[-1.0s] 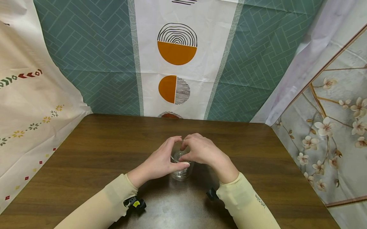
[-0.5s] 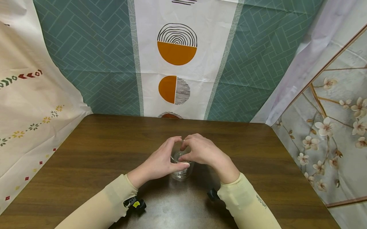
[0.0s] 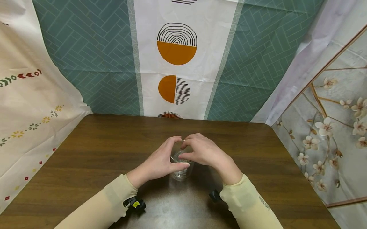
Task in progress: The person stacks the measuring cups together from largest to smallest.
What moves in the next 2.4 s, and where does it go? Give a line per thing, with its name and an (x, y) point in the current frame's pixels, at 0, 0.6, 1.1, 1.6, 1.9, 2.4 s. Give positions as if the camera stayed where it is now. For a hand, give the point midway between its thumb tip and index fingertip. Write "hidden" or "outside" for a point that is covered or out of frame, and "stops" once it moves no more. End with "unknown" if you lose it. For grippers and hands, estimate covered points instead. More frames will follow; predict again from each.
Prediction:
right hand: (179, 156) (180, 153) (181, 151) (183, 149) (184, 150) (187, 149)

